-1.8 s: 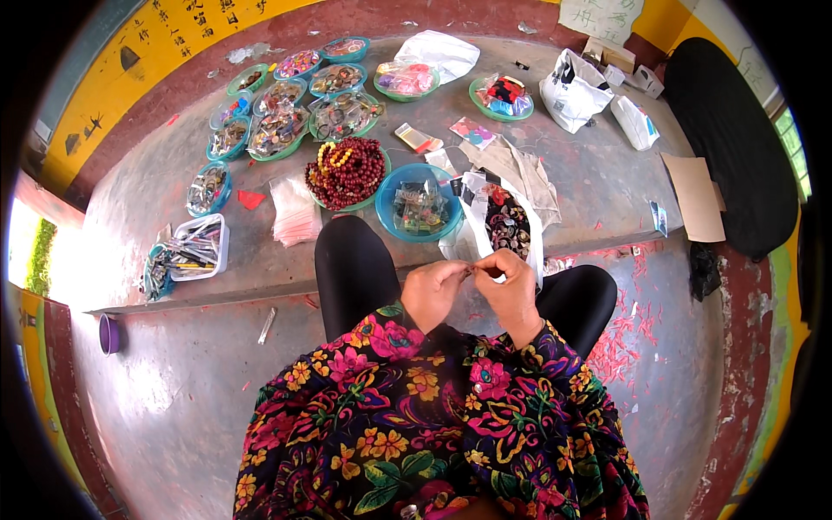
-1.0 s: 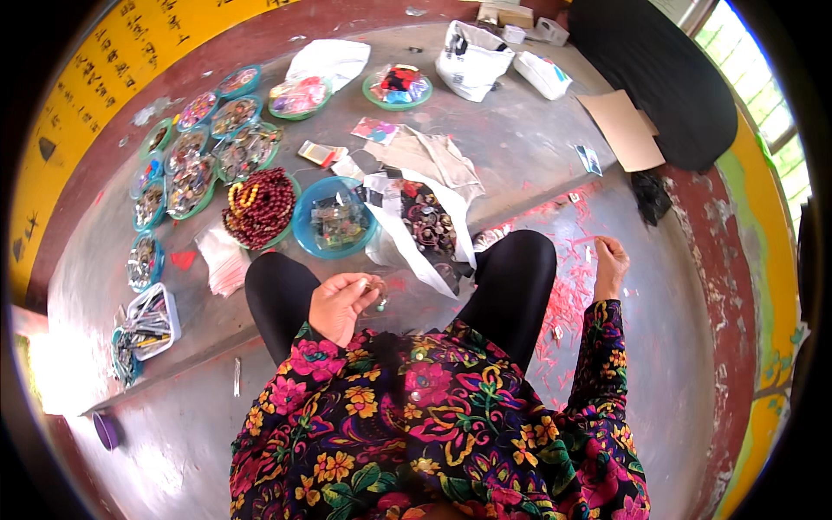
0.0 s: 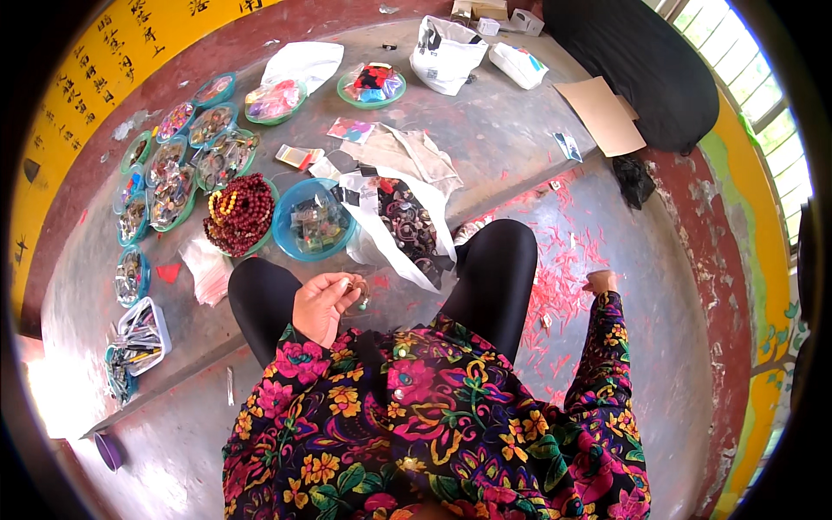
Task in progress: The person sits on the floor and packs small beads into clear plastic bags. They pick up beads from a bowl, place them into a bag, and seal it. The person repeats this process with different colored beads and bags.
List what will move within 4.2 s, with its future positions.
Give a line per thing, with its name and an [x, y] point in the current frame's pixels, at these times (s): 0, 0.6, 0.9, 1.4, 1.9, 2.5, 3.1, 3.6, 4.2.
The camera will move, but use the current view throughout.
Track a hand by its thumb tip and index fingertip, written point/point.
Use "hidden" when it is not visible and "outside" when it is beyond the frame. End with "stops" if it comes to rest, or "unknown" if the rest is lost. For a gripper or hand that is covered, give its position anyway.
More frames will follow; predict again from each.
small clear bag with beaded bracelet: [356, 292] [359, 290] [358, 287] [370, 292] [375, 300] [378, 302] [374, 296] [376, 302] [374, 304]
left hand: [340, 281]/[350, 280] [345, 278]/[356, 275] [342, 274]/[353, 268] [359, 279]/[366, 273] [361, 281]/[371, 279] [355, 286]/[366, 276] [359, 279]/[370, 278] [358, 285]/[368, 282] [369, 286]/[375, 289]
right hand: [586, 283]/[585, 278] [526, 215]/[525, 202] [384, 268]/[379, 255] [379, 276]/[376, 274] [381, 279]/[372, 274] [390, 279]/[374, 279] [378, 280]/[379, 276] stops

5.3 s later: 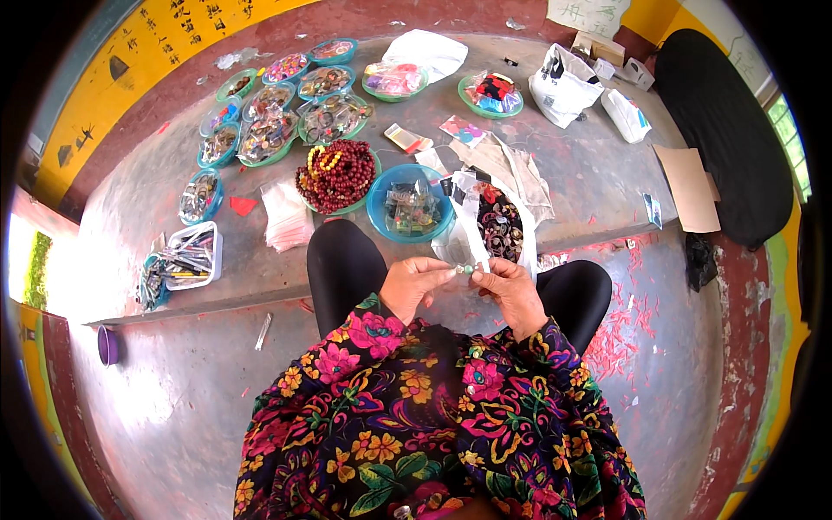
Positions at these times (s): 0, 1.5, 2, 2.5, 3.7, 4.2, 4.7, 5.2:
left hand: [447, 273]/[452, 270] [469, 285]/[473, 289] [442, 269]/[447, 269] [439, 269]/[443, 269] [445, 268]/[450, 272] [449, 272]/[454, 275] [440, 261]/[445, 265] [443, 258]/[448, 259]
right hand: [478, 275]/[476, 273] [484, 264]/[481, 263] [492, 261]/[488, 263] [488, 268]/[485, 267] [472, 294]/[472, 288] [468, 293]/[472, 289] [467, 283]/[467, 280] [476, 278]/[473, 276]

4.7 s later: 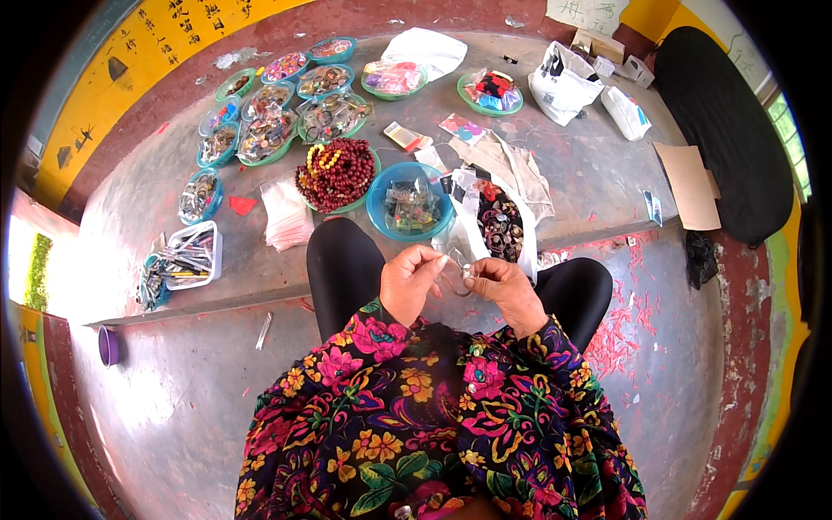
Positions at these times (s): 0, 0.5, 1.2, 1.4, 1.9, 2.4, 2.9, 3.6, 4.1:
small clear bag with beaded bracelet: [456, 273] [458, 268] [458, 258] [458, 257] [465, 276] [473, 279] [481, 265] [415, 217] hidden
left hand: [440, 259]/[445, 263] [443, 256]/[448, 257] [433, 244]/[446, 241] [438, 251]/[451, 251] [457, 267]/[466, 267] [465, 276]/[470, 272] [466, 284]/[471, 283] [407, 220]/[410, 224] [360, 218]/[374, 222]
right hand: [467, 281]/[467, 278] [476, 276]/[473, 274] [485, 264]/[476, 265] [481, 265]/[474, 259] [477, 267]/[472, 264] [480, 266]/[478, 265] [501, 252]/[497, 245] [505, 263]/[493, 264] [497, 266]/[488, 271]

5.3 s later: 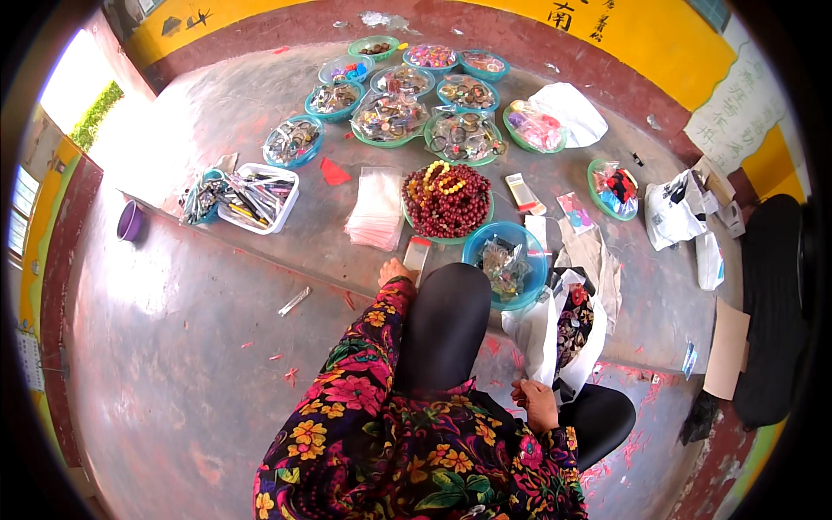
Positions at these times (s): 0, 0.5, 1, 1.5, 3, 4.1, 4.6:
bundle of clear bags with red tops: [416, 256] [402, 262] [523, 389] [538, 409] [539, 401] stops
left hand: [417, 272]/[397, 264] [405, 272]/[401, 268] [492, 380]/[503, 361] [497, 396]/[508, 378] stops
right hand: [525, 381]/[514, 387] [525, 380]/[515, 386] [531, 365]/[525, 369] [531, 377]/[530, 382] [537, 370]/[536, 379] [532, 377]/[541, 386] [534, 374]/[543, 381]

